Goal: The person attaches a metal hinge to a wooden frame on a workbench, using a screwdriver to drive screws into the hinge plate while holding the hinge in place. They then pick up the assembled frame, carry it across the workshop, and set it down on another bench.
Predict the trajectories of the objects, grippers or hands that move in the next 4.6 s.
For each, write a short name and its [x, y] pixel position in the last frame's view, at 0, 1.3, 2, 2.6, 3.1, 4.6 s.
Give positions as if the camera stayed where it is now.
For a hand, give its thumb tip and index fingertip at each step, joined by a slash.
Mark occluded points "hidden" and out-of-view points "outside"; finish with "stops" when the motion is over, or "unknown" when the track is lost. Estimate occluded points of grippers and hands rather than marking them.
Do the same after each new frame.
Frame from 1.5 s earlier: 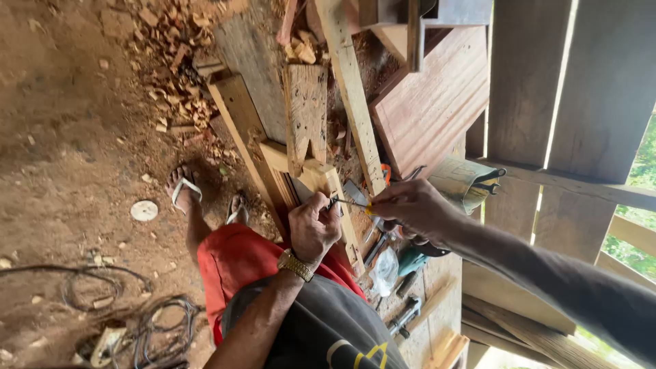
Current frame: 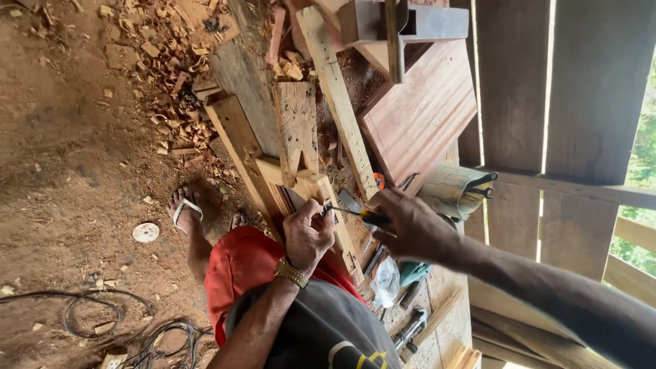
yellow and black screwdriver: [364, 215] [358, 216] [356, 209] [371, 254] [368, 251] [360, 225]
left hand: [328, 208]/[321, 218] [327, 206]/[318, 212] [322, 204]/[314, 209] [324, 204]/[309, 204] [332, 207]/[318, 208] [330, 203]/[321, 210]
right hand: [372, 230]/[369, 210] [363, 221]/[360, 214] [360, 216]/[354, 209] [374, 271]/[375, 252] [373, 266]/[371, 249] [377, 242]/[381, 231]

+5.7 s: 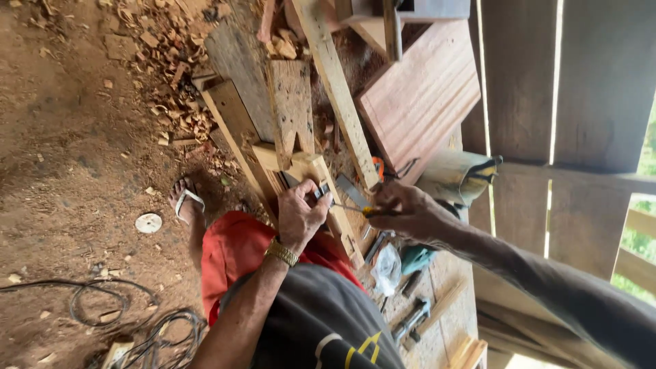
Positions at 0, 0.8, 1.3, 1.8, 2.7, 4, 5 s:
right hand: [373, 221]/[374, 204] [389, 228]/[369, 211] [367, 244]/[365, 216] [366, 225]/[365, 216] [373, 234]/[364, 214] [379, 229]/[378, 220] [370, 230]/[375, 224]

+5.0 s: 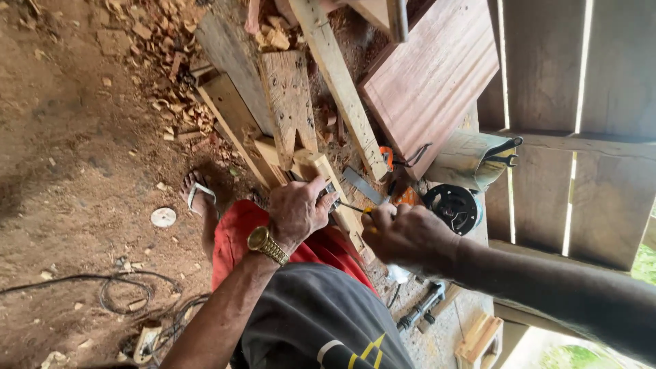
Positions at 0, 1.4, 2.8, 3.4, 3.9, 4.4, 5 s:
yellow and black screwdriver: [368, 212] [362, 207] [356, 217] [354, 208] [356, 208] [357, 214] [403, 302]
metal hinge: [330, 191] [323, 192] [318, 189] [314, 190] [313, 191] [314, 194] [306, 193]
left hand: [339, 192]/[326, 187] [334, 193]/[319, 190] [327, 185]/[310, 191] [317, 187]/[311, 193] [317, 188]/[307, 190] [317, 192]/[309, 194] [317, 196]/[304, 197]
right hand: [378, 229]/[383, 222] [366, 208]/[363, 210] [360, 226]/[356, 216] [372, 224]/[362, 218] [372, 226]/[360, 215] [374, 234]/[358, 220] [406, 291]/[407, 288]

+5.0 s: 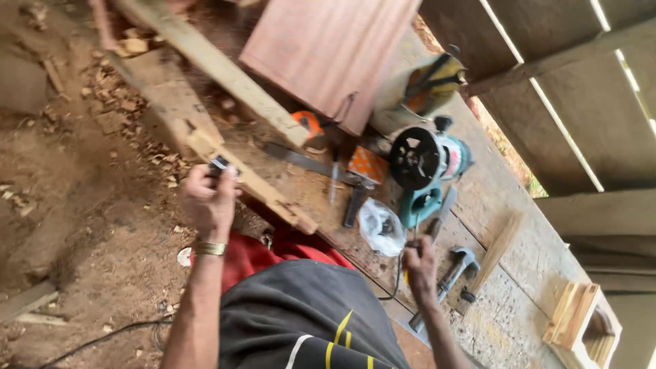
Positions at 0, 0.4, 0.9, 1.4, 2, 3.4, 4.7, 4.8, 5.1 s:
yellow and black screwdriver: [409, 261] [409, 230] [393, 219] [398, 220] [394, 222] [397, 231] [401, 235] stops
metal hinge: [218, 166] [216, 166] [220, 160] [211, 161] [193, 141] [205, 160] [199, 161] stops
left hand: [228, 165]/[223, 171] [227, 162]/[213, 170] [238, 177]/[214, 174] [206, 143]/[189, 146] [186, 148]/[188, 151] [214, 170]/[209, 176] [371, 169]/[377, 148] [365, 176]/[366, 175] [365, 188]/[361, 172]
right hand: [408, 248]/[409, 245] [397, 227]/[397, 222] [380, 215]/[387, 217] [385, 220]/[388, 219] [378, 223]/[379, 217] [379, 233]/[379, 227] [382, 236]/[381, 233] [381, 241]/[380, 236] [379, 241]/[380, 233]

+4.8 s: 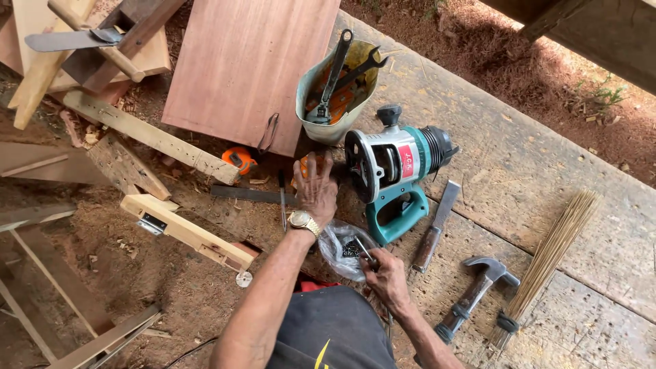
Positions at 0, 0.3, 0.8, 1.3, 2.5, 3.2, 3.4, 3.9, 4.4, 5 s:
yellow and black screwdriver: [370, 258] [374, 261] [365, 253] [374, 243] [251, 217] stops
metal hinge: hidden hidden hidden [273, 211] [231, 271] [230, 277] [235, 274] [245, 273] [240, 269] [242, 263]
left hand: [328, 194]/[328, 194] [336, 207]/[326, 191] [332, 190]/[331, 187] [271, 208]/[273, 208] [219, 279]/[219, 267] [226, 286]/[221, 271] [230, 283]/[226, 267] [234, 281]/[233, 263] [234, 277]/[232, 268] [239, 273]/[240, 264]
right hand: [364, 262]/[364, 257] [363, 263]/[367, 253] [358, 255]/[363, 252] [362, 255]/[376, 241] [250, 268]/[248, 268] [244, 283]/[237, 276] [248, 280]/[242, 272] [257, 266]/[255, 270] [254, 272]/[253, 269] [258, 256]/[260, 251]

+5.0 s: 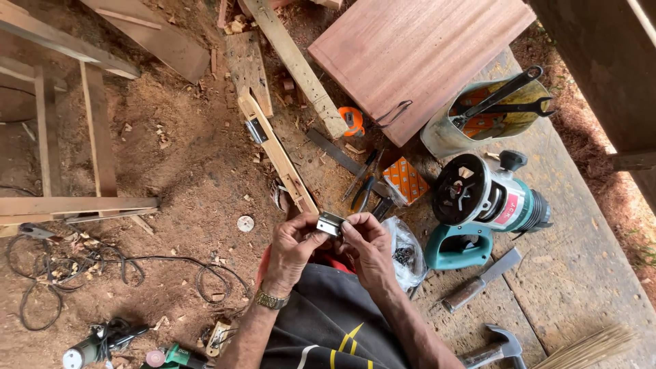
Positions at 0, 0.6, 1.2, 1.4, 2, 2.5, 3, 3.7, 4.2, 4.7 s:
metal hinge: [330, 223] [320, 219] [299, 193] [300, 193] [290, 196] [290, 191] [298, 185] stops
small black screw: hidden hidden hidden hidden hidden [421, 257] [347, 233] [307, 185] [306, 183] [301, 182]
left hand: [328, 232]/[328, 224] [320, 216]/[319, 219] [299, 188]/[292, 187] [298, 188]/[294, 186] [289, 190]/[284, 193] [288, 190]/[284, 189] [297, 185]/[295, 187] [298, 184]/[292, 187] [299, 190]/[294, 194] [299, 192]/[296, 195]
right hand: [347, 226]/[349, 223] [353, 238]/[357, 230] [355, 241]/[361, 234] [344, 231]/[348, 221] [403, 265]/[406, 260] [428, 263]/[425, 257] [364, 222]/[354, 225] [318, 188]/[314, 183] [312, 183]/[311, 181] [305, 185]/[304, 181]

